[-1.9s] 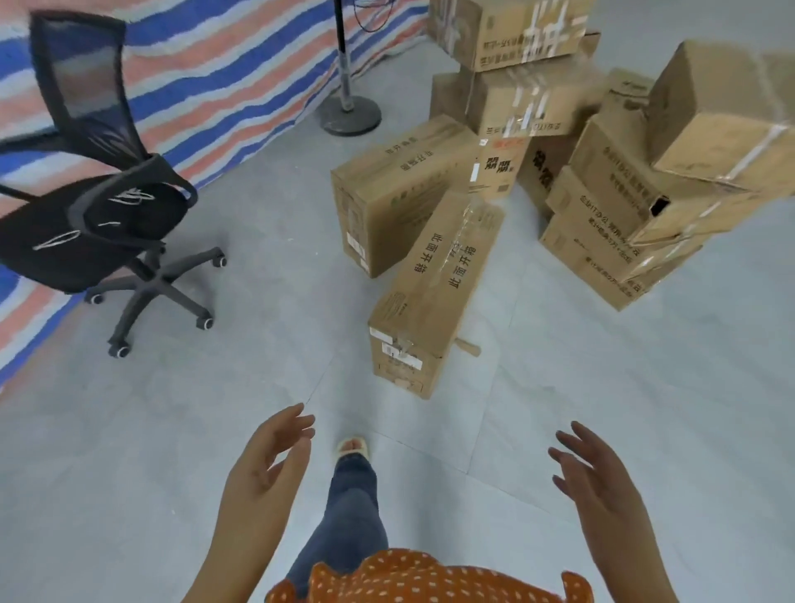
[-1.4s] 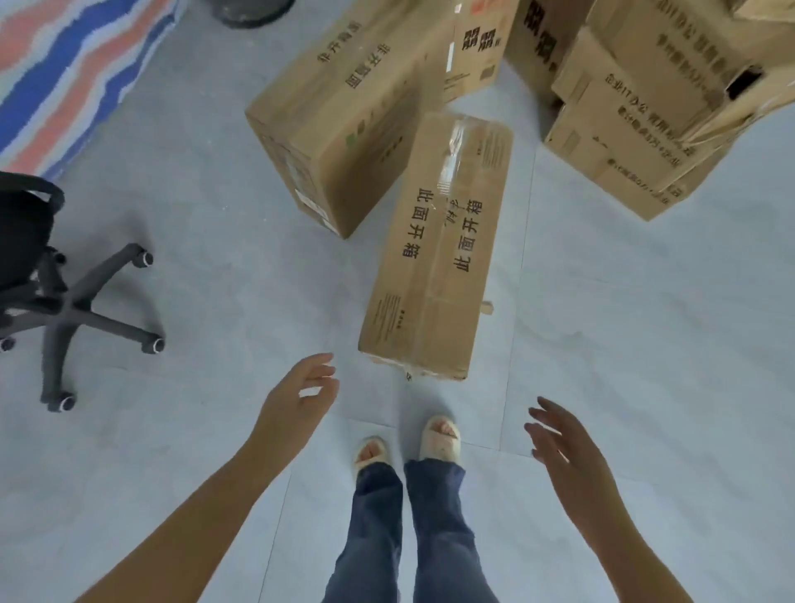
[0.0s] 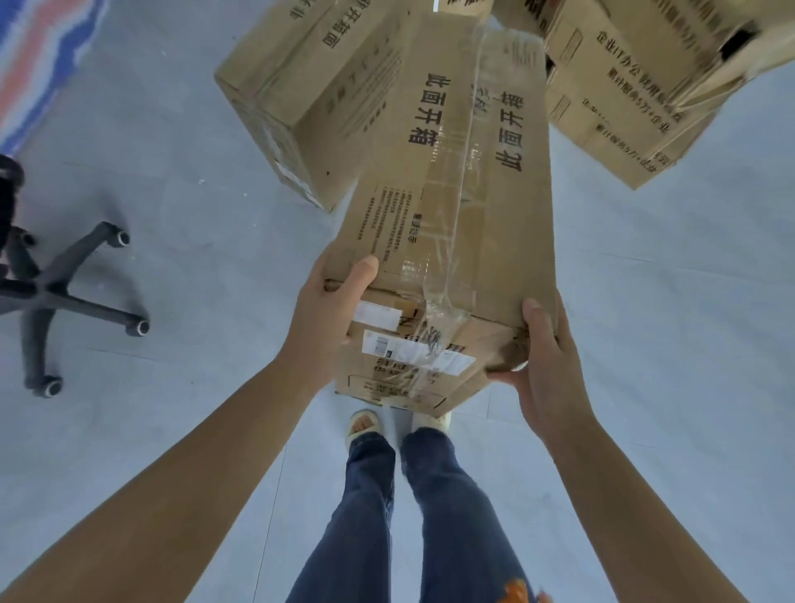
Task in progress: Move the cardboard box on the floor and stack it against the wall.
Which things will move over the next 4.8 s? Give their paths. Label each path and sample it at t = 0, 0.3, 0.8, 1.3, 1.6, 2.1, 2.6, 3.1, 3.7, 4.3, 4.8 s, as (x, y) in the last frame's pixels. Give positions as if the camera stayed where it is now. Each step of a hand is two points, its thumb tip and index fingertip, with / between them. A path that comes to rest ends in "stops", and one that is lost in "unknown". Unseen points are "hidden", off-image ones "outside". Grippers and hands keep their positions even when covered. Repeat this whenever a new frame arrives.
long narrow cardboard box with white labels and handwriting: (445, 218) (449, 236) (402, 393) outside outside outside outside hidden outside outside outside
left hand: (374, 257)/(369, 236) (360, 358)/(352, 331) outside unknown
right hand: (527, 303)/(526, 278) (602, 364)/(599, 332) outside/(712, 562) outside unknown

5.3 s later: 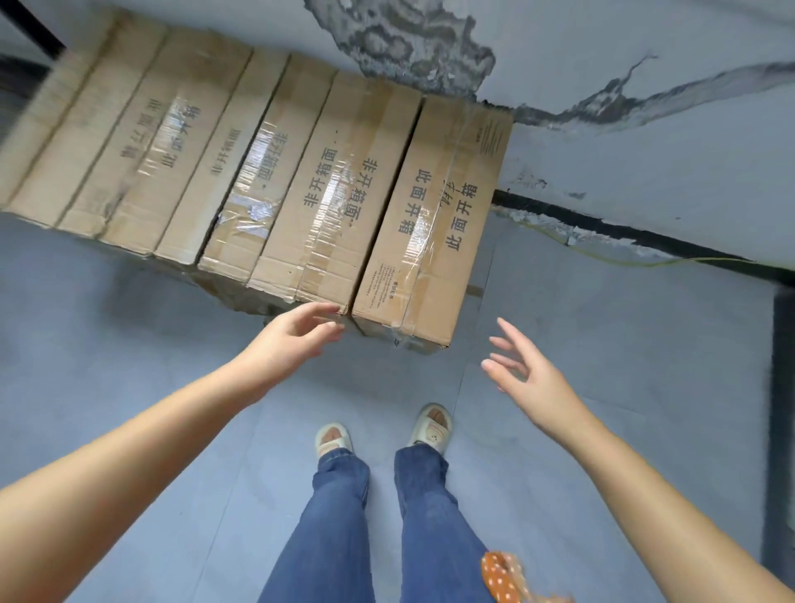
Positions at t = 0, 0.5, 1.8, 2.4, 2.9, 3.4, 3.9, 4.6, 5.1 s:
left hand: (335, 327)/(347, 311) (109, 584)/(178, 496) unknown
right hand: (483, 364)/(496, 317) outside unknown

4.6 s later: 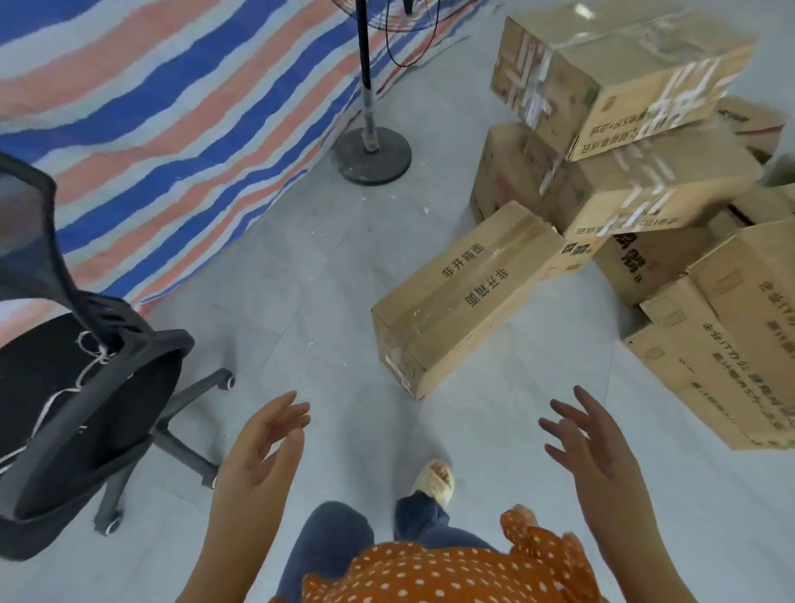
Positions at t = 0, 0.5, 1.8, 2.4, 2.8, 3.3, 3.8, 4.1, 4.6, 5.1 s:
long narrow cardboard box with brown tape: (466, 296) (466, 296) (452, 290) (457, 241) (431, 305) outside outside hidden hidden hidden
left hand: (298, 428)/(303, 397) (357, 290)/(366, 273) (394, 261)/(396, 257) (426, 261)/(413, 257) (416, 370)/(395, 357) outside unknown
right hand: (561, 420)/(563, 382) (461, 354)/(470, 346) (474, 303)/(481, 293) (551, 266)/(539, 256) (552, 316)/(533, 301) outside outside unknown

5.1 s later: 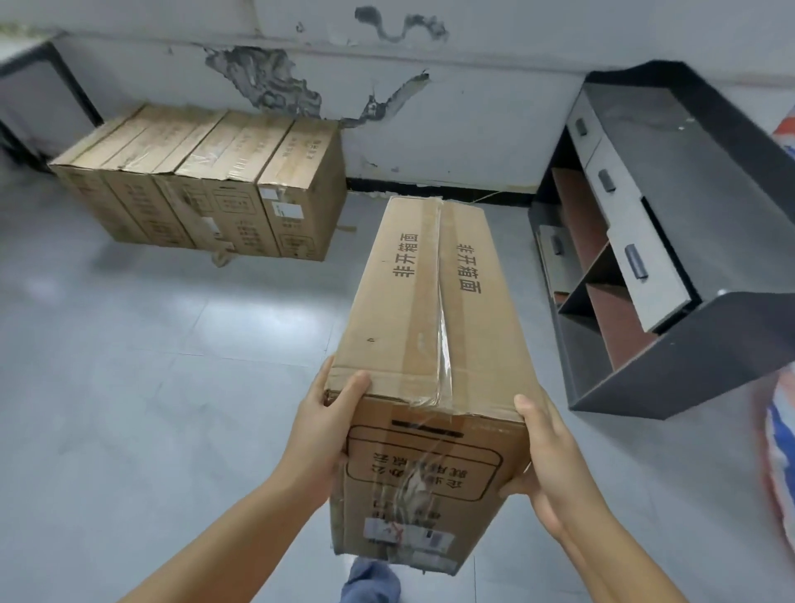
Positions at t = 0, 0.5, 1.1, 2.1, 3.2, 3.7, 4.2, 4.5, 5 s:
long narrow cardboard box with brown tape: (432, 370) (422, 235) (399, 164) (355, 147) (348, 159) (347, 164) (347, 164) (347, 164) hidden
left hand: (365, 366)/(365, 342) (380, 183)/(377, 172) (363, 109)/(357, 107) (326, 120)/(322, 120) (310, 170)/(314, 174) (285, 83)/(290, 78) (253, 73)/(265, 64) (260, 65)/(274, 64) (195, 172)/(216, 166)
right hand: (517, 389)/(504, 369) (477, 204)/(468, 197) (437, 121)/(431, 121) (372, 129)/(379, 128) (354, 176)/(361, 177) (355, 114)/(360, 97) (293, 65)/(326, 87) (267, 69)/(307, 102) (108, 262)/(109, 253)

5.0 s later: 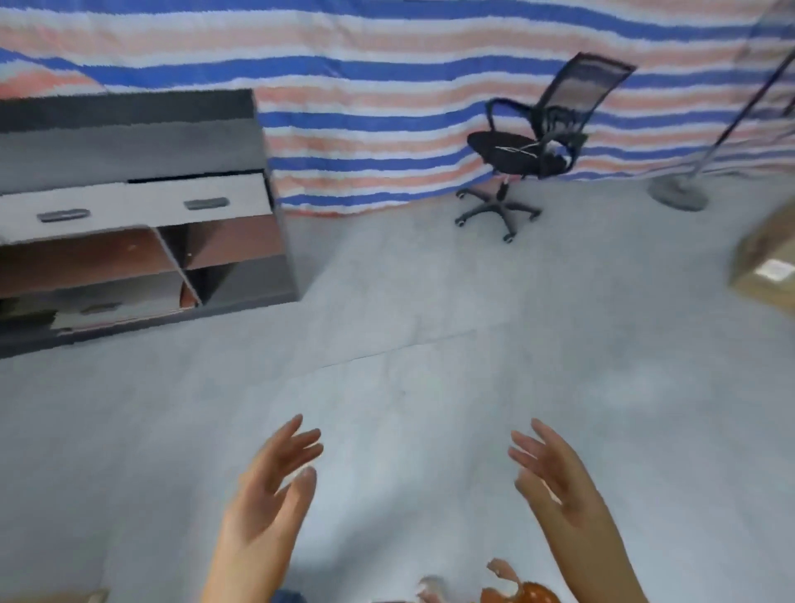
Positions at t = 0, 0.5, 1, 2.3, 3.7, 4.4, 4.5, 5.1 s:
left hand: (327, 469)/(314, 424) (591, 391)/(619, 361) (680, 280)/(716, 265) outside outside outside outside outside
right hand: (517, 479)/(524, 428) (741, 521)/(791, 473) outside outside outside outside outside outside

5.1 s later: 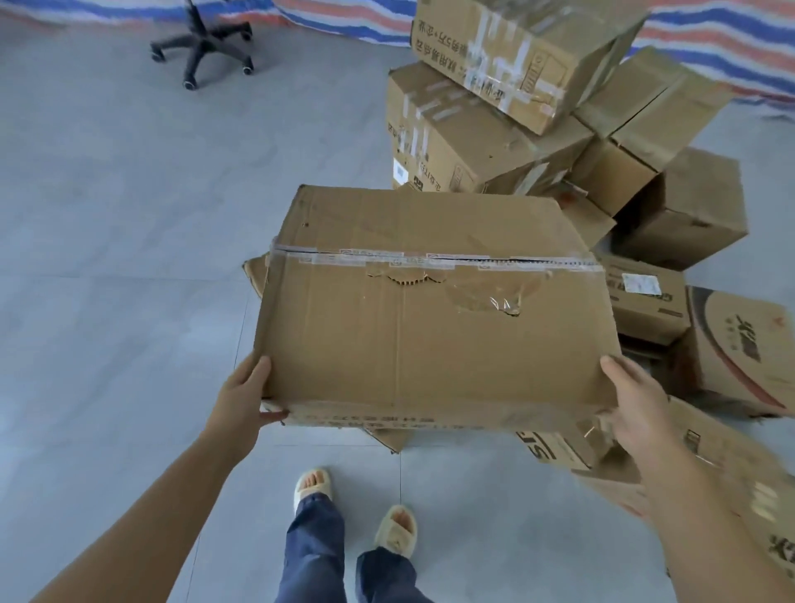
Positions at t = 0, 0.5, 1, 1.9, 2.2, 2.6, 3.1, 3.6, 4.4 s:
wide cardboard box with torn top and clear tape: (435, 305) (321, 323) (50, 377) outside outside outside outside outside outside
left hand: (268, 357)/(274, 348) (50, 456)/(81, 433) outside outside outside outside outside outside outside
right hand: (602, 357)/(598, 349) (515, 327)/(509, 318) (189, 312)/(185, 311) outside outside outside outside outside outside

